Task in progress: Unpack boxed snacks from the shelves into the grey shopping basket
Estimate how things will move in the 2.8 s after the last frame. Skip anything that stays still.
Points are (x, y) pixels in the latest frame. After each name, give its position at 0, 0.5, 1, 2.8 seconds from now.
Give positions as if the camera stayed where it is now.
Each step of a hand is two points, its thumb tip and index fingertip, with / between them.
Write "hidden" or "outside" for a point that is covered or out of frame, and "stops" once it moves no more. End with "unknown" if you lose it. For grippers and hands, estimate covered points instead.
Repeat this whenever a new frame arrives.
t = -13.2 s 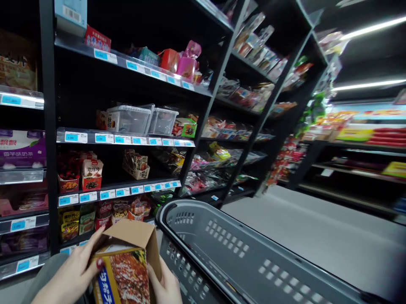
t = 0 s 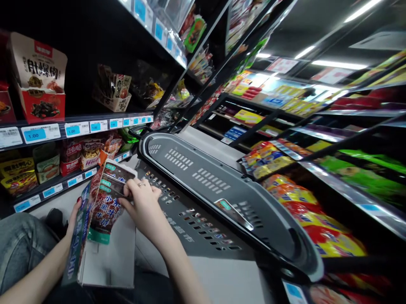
white open snack display box: (105, 228) (106, 234) hidden (99, 235)
brown and teal snack packet: (107, 211) (123, 202) (195, 238) (238, 211)
right hand: (123, 198)/(125, 196) (149, 181)/(149, 182) (180, 184)/(156, 180) (258, 199)/(262, 206)

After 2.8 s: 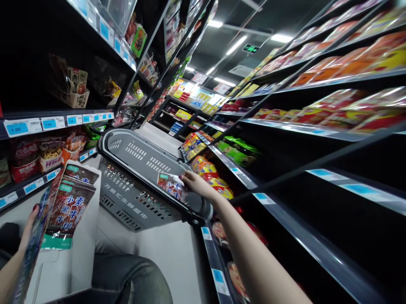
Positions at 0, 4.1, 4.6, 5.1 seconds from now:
brown and teal snack packet: (66, 213) (68, 207) (70, 205) (84, 188)
left hand: (46, 209)/(32, 206) (43, 207)/(47, 203) (45, 208)/(52, 201) (44, 207)/(44, 199)

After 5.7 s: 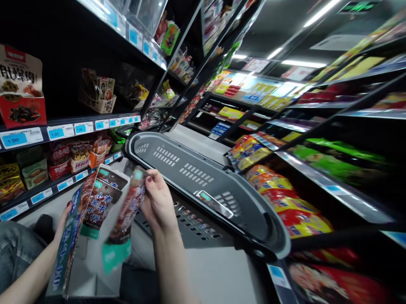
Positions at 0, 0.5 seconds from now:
brown and teal snack packet: (125, 218) (181, 230)
right hand: (146, 175)/(145, 177) (162, 177)/(154, 189)

